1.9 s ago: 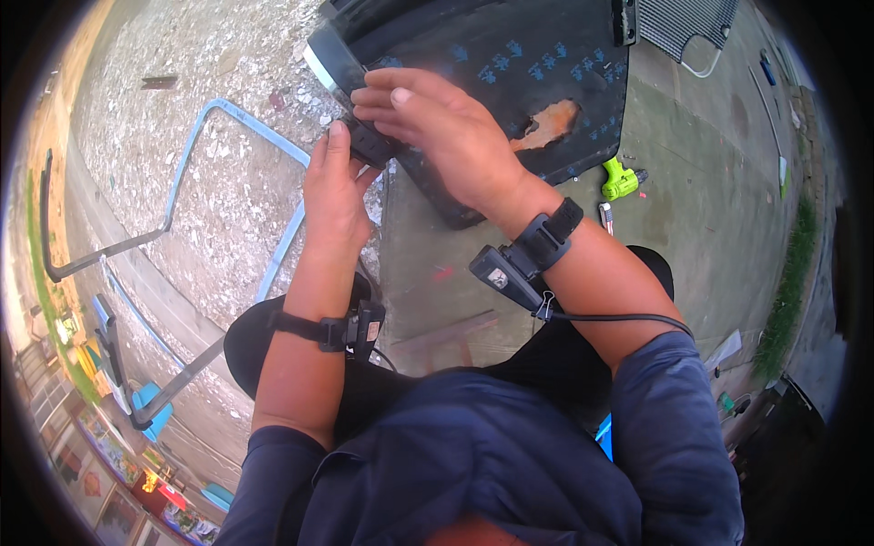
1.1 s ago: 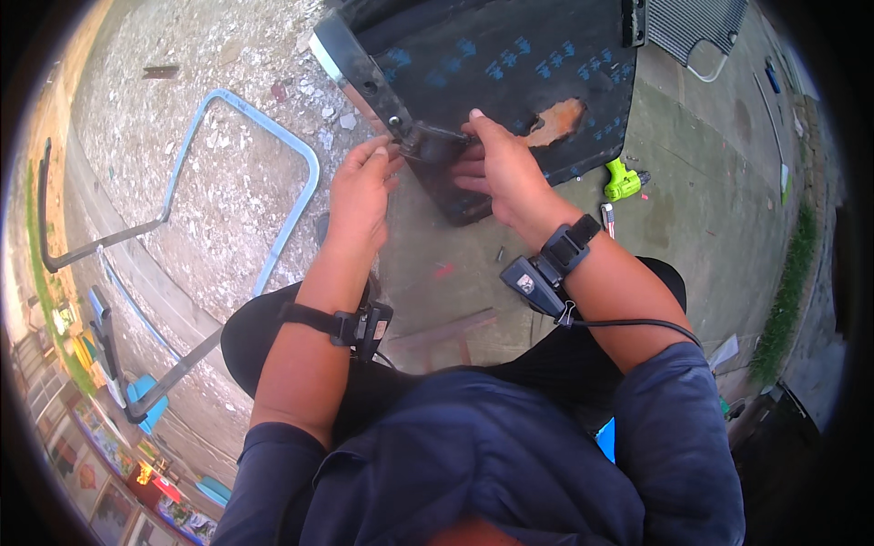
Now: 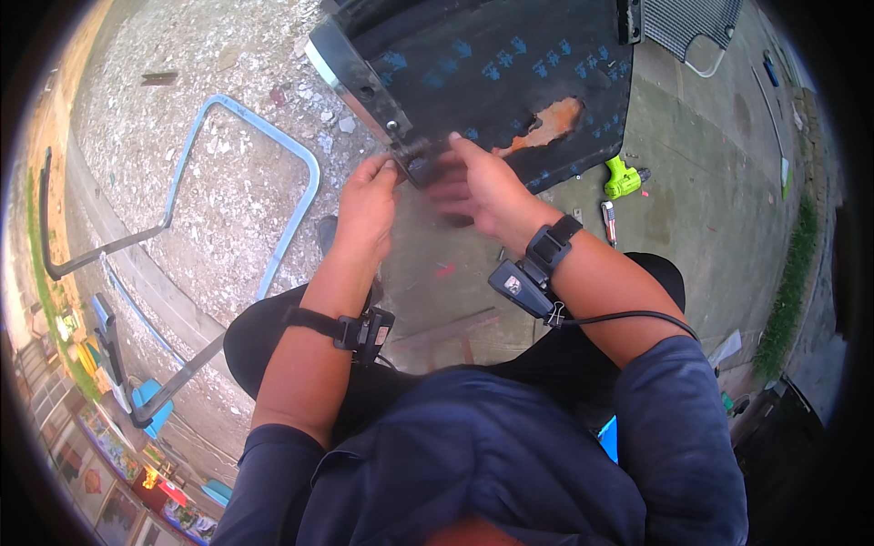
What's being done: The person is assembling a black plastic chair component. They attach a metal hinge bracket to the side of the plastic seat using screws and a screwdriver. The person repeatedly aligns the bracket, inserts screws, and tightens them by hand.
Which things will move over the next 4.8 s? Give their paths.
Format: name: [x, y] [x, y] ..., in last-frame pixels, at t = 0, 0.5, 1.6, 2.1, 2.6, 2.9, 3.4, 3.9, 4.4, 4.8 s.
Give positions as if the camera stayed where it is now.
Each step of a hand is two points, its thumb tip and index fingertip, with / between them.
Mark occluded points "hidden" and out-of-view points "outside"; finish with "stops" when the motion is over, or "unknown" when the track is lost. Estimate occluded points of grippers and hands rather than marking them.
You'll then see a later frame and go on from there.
black folding hex key set: [421, 168] [408, 123] [430, 145] [430, 156] [419, 164] [426, 164] [418, 163] [390, 171] [402, 167] [412, 155]
left hand: [389, 156]/[399, 153] [387, 128]/[406, 135] [396, 135]/[404, 143] [399, 129]/[405, 142] [404, 132]/[404, 145] [404, 134]/[405, 145] [400, 131]/[403, 143] [381, 128]/[383, 130] [392, 138]/[391, 146] [392, 132]/[401, 145]
right hand: [453, 136]/[437, 161] [441, 99]/[436, 83] [450, 123]/[444, 148] [452, 138]/[434, 169] [432, 154]/[412, 196] [432, 167]/[443, 172] [421, 181]/[427, 158] [397, 174]/[395, 176] [401, 182]/[419, 174] [420, 170]/[435, 154]

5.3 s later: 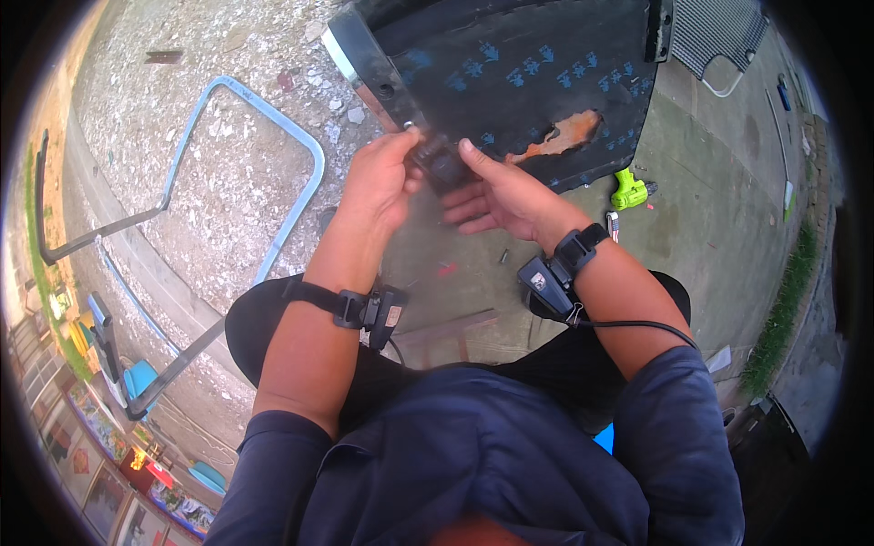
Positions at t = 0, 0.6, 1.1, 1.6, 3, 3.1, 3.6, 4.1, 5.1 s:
black folding hex key set: [441, 162] [411, 116] [390, 173] [411, 173] [386, 198] [385, 199] [382, 195] [377, 191] [442, 164]
left hand: [412, 130]/[420, 137] [396, 134]/[408, 138] [361, 140]/[375, 152] [396, 149]/[411, 157] [362, 167]/[375, 172] [361, 167]/[374, 172] [356, 165]/[367, 169] [347, 162]/[362, 165] [401, 142]/[416, 141]
right hand: [455, 151]/[450, 181] [424, 136]/[445, 75] [417, 176]/[416, 125] [419, 178]/[429, 164] [425, 135]/[428, 132] [425, 134]/[428, 131] [425, 133]/[430, 126] [426, 162]/[432, 151] [479, 151]/[447, 175]

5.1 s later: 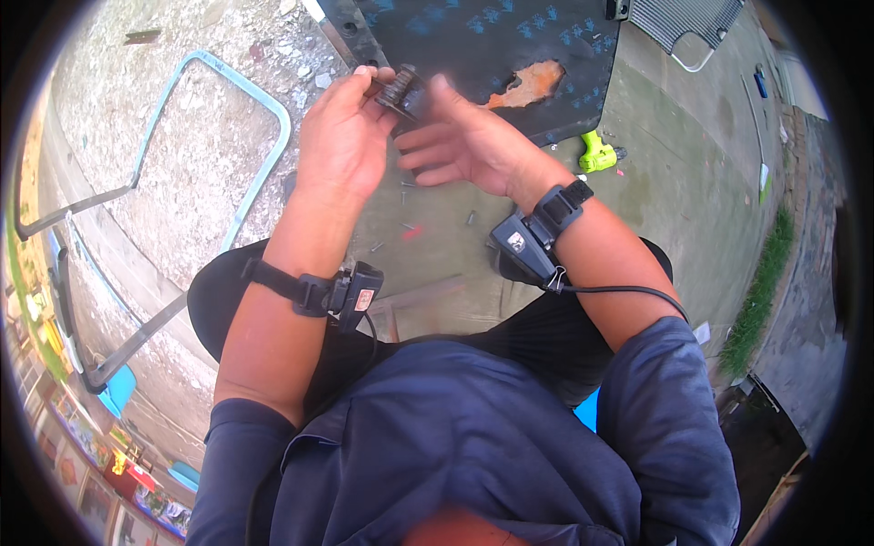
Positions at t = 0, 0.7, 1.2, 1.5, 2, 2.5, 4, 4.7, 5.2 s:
black folding hex key set: [402, 93] [518, 58] [663, 21] [650, 4] [647, 5] [649, 4] outside outside [654, 9]
left hand: [362, 71]/[377, 72] [418, 52]/[414, 51] outside/[292, 3] outside stops
right hand: [438, 76]/[408, 114] [544, 36]/[515, 45] [677, 11]/[659, 9] outside outside outside [640, 16]/outside outside [653, 24]/[671, 11]

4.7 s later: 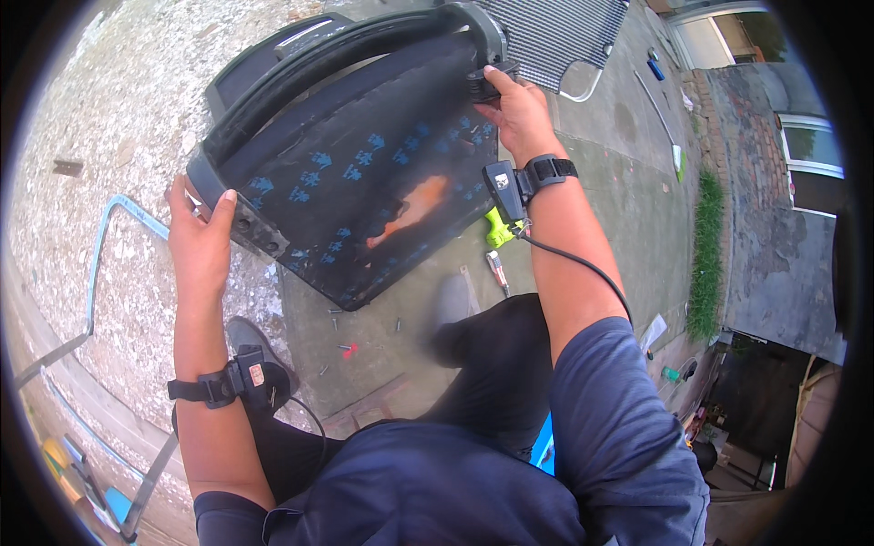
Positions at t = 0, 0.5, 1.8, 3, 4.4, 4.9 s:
black folding hex key set: [492, 82] [529, 68] [520, 36] [530, 59] [527, 51] [483, 57]
right hand: [487, 74]/[489, 76] [529, 86]/[546, 63] [534, 45]/[527, 57] [527, 52]/[521, 80] [531, 41]/[523, 75] [519, 13]/[490, 47]

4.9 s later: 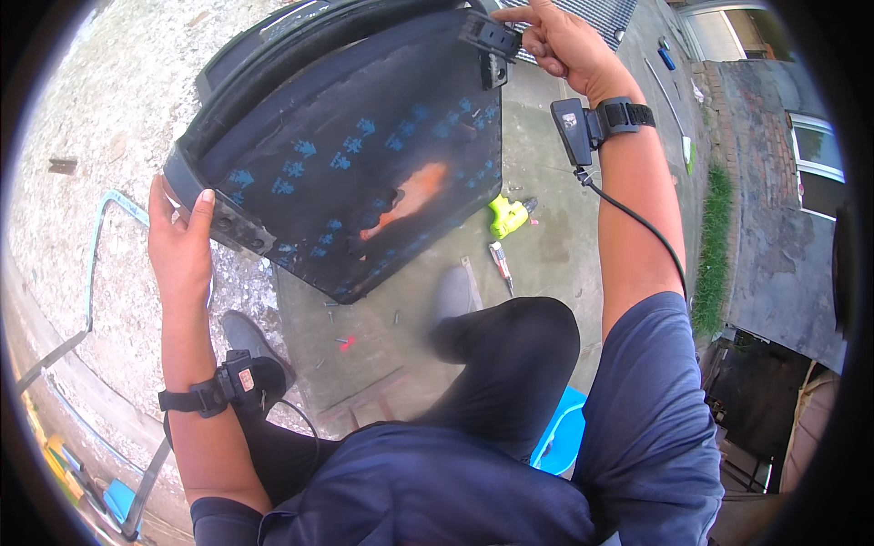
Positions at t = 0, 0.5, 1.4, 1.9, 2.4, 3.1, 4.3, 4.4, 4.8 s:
black folding hex key set: [492, 35] [543, 42] [543, 54] [551, 49] [550, 31] [498, 76] [557, 38] [576, 47] [537, 83]
right hand: outside/[500, 25] [549, 30]/[530, 63] [524, 63]/[536, 87] [557, 30]/[531, 54] [530, 31]/[535, 34] [526, 84]/[495, 56] [564, 50]/[552, 18] [575, 57]/[572, 28] [516, 36]/[527, 48]

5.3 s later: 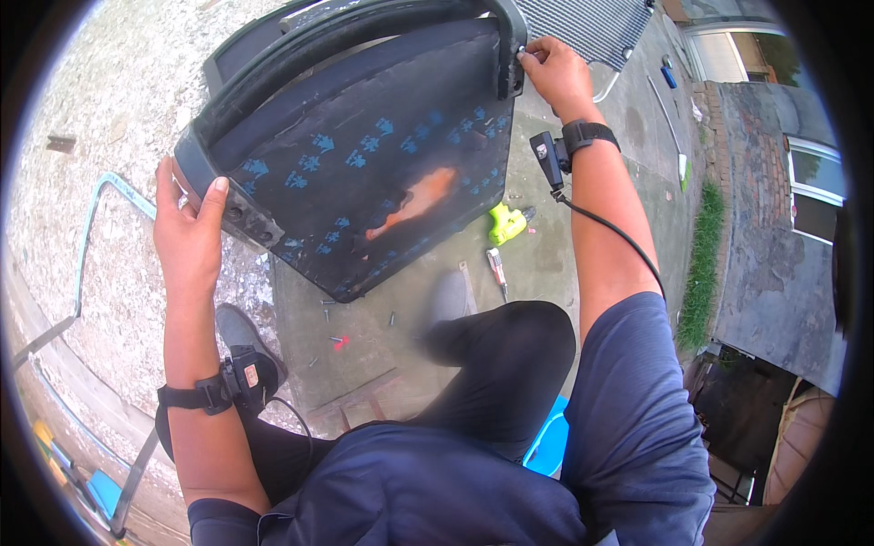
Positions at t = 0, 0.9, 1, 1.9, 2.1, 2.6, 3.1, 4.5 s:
black folding hex key set: hidden hidden hidden [566, 136] [527, 226] [554, 155] [528, 145] [524, 110]
small silver bolt: [520, 51] [519, 53] [519, 54] [506, 98] [452, 235] [385, 340] stops
right hand: [523, 54]/[531, 50] [521, 61]/[529, 51] [521, 62]/[528, 52] [526, 100]/[531, 98] [474, 224]/[474, 216] [543, 125]/[535, 136] [535, 122]/[516, 133] [540, 88]/[521, 95]

